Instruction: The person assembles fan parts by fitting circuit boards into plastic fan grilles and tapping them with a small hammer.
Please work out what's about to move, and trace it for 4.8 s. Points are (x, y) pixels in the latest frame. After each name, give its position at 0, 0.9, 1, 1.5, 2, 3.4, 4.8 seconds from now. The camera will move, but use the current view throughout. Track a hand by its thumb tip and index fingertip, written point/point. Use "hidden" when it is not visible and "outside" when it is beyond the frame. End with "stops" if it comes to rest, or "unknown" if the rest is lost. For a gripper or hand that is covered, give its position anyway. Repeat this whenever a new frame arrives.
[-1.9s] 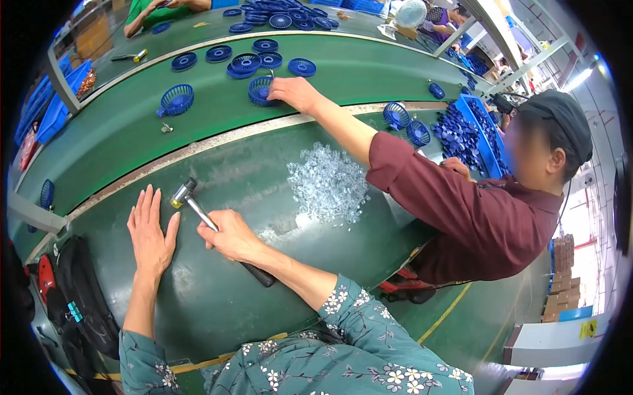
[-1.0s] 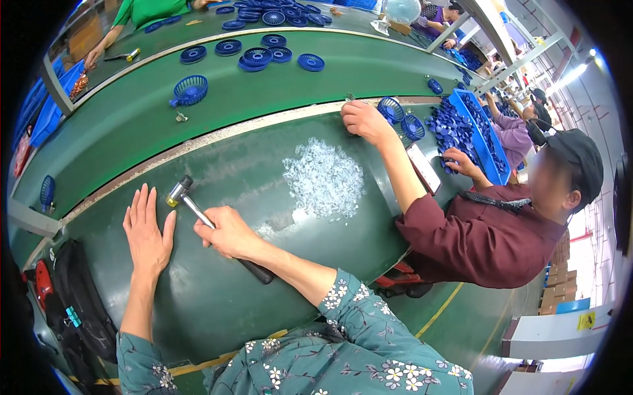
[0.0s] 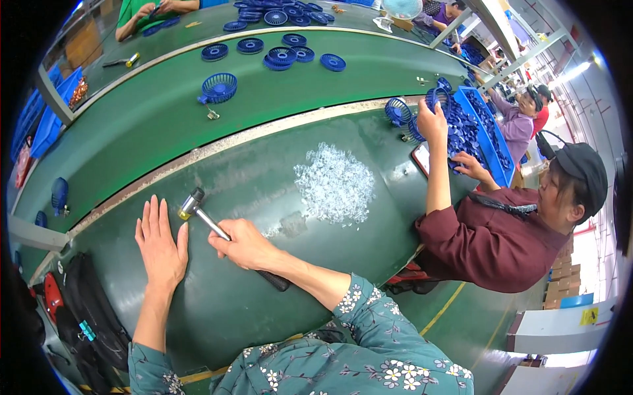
small hammer with yellow and black head: (228, 239) (229, 238) (230, 239) (230, 238) (230, 237) (238, 233) (244, 223)
right hand: (211, 239)/(215, 242) (209, 239)/(212, 240) (210, 238)/(213, 241) (211, 239)/(214, 241) (212, 239)/(214, 241) (220, 235)/(222, 237) (227, 219)/(230, 226)

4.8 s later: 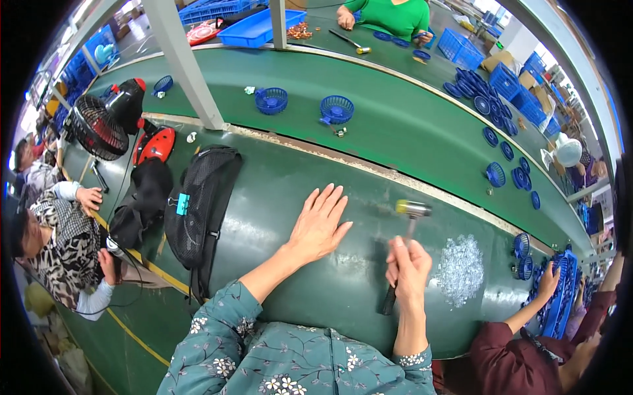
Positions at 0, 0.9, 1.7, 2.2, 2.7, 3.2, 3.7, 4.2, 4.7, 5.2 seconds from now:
small hammer with yellow and black head: (405, 252) (433, 257) (404, 254) (395, 243) (389, 232) (379, 260) (381, 274) (376, 273) (353, 291) (393, 258)
blue fan grille with wired circuit board: (271, 100) (285, 115) (397, 269) (408, 273) (414, 269) (413, 260) (418, 258) (410, 258) (415, 268) (407, 274)
left hand: (348, 223)/(344, 199) (303, 125)/(298, 125) (332, 235)/(332, 224) (363, 268)/(366, 274) (367, 270)/(374, 270) (350, 257)/(355, 260) (358, 259)/(362, 258) (349, 259)/(353, 263) (346, 254)/(349, 274) (352, 298)/(366, 284)
right hand: (398, 240)/(392, 245) (423, 243)/(415, 246) (398, 249)/(387, 244) (389, 235)/(383, 251) (382, 219)/(374, 236) (371, 260)/(371, 251) (373, 291)/(374, 278) (374, 284)/(378, 275) (353, 289)/(353, 280) (372, 256)/(374, 263)

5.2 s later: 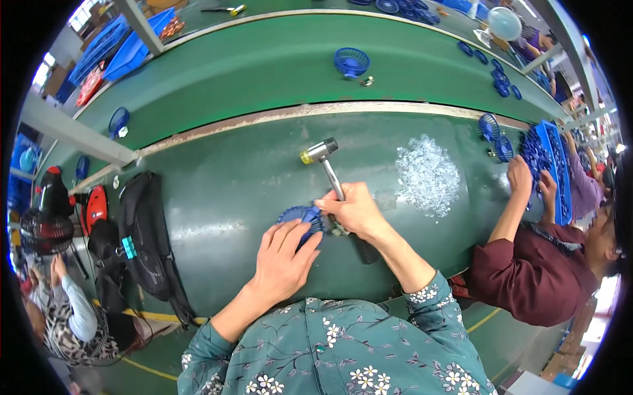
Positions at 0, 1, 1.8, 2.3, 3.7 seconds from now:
small hammer with yellow and black head: (339, 195) (418, 200) (410, 181) (358, 218) (360, 212)
blue fan grille with wired circuit board: (300, 224) (292, 234) (289, 235) (303, 246) (301, 234)
left hand: (314, 255)/(318, 236) (298, 258)/(299, 240) (308, 251)/(284, 209) (318, 267)/(307, 216) (311, 251)/(288, 204)
right hand: (316, 202)/(322, 208) (407, 198)/(412, 200) (401, 180)/(406, 175) (344, 214)/(332, 219) (335, 216)/(331, 211)

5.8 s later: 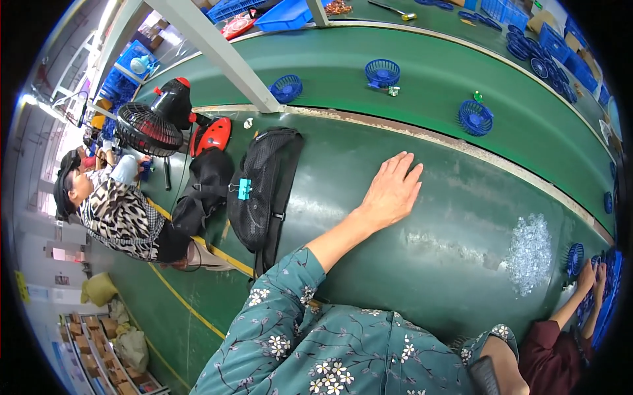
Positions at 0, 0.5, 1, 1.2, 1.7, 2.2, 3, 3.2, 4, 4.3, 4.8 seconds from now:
small hammer with yellow and black head: (483, 375) (476, 374) (499, 373) (521, 296) (482, 234) (481, 235) (470, 219) (452, 249) (445, 251) (424, 272) (482, 244)
blue fan grille with wired circuit board: (286, 89) (286, 89) (286, 89) (309, 86) (429, 165) (469, 248) (457, 239) (444, 222) (443, 221) (437, 230) (442, 251)

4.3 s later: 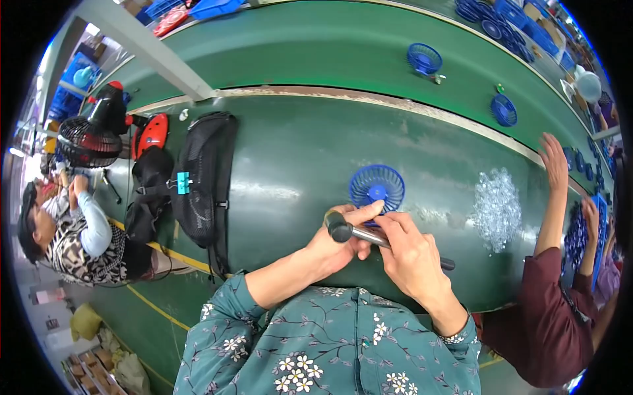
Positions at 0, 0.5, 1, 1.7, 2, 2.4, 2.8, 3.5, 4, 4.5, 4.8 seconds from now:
small hammer with yellow and black head: (381, 240) (441, 202) (429, 211) (482, 211) (475, 206) (476, 217) (436, 230) (429, 228) (429, 236) (435, 225) (451, 225)
blue fan grille with wired circuit board: (377, 191) (387, 214) (388, 217) (395, 224) (393, 225) (400, 227) (414, 239) (411, 233) (403, 230) (410, 230) (394, 191)
left hand: (377, 201)/(377, 221) (379, 240)/(379, 227) (383, 248)/(392, 231) (369, 248)/(378, 222) (380, 250)/(376, 207) (374, 247)/(378, 201) (381, 263)/(392, 215) (384, 257)/(388, 207) (382, 251)/(381, 201) (383, 230)/(375, 202) (388, 199)/(383, 181)
right hand: (385, 238)/(381, 223) (407, 205)/(408, 208) (425, 219)/(431, 202) (476, 210)/(480, 214) (474, 206)/(478, 207) (459, 212)/(461, 212) (427, 216)/(415, 220) (415, 224)/(404, 219) (406, 237)/(405, 232) (413, 225)/(411, 223) (432, 220)/(433, 209)

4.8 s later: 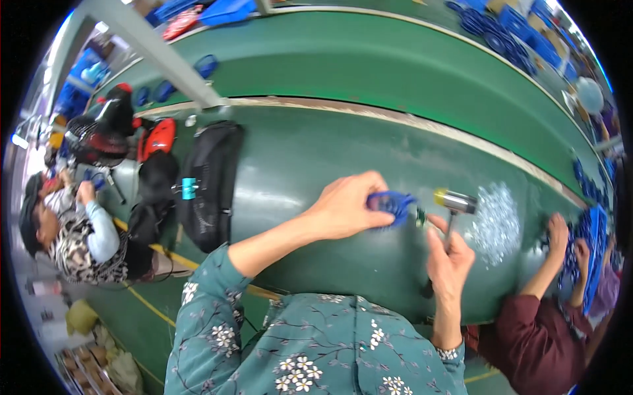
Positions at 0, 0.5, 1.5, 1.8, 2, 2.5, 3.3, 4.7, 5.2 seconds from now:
small hammer with yellow and black head: (446, 237) (460, 241) (444, 237) (474, 252) (465, 245) (455, 248) (456, 246) (459, 242) (459, 241)
blue fan grille with wired circuit board: (388, 208) (328, 71) stops
left hand: (384, 212)/(379, 194) (262, 186)/(240, 149) (211, 224)/(176, 213) (232, 220)/(208, 202) (267, 205)/(247, 179) (344, 217)/(354, 207) (346, 219)/(342, 222) stops
right hand: (427, 232)/(428, 222) (448, 228)/(442, 223) (431, 227)/(424, 227) (473, 231)/(456, 245) (470, 226)/(446, 237) (455, 230)/(436, 238) (457, 222)/(439, 237) stops

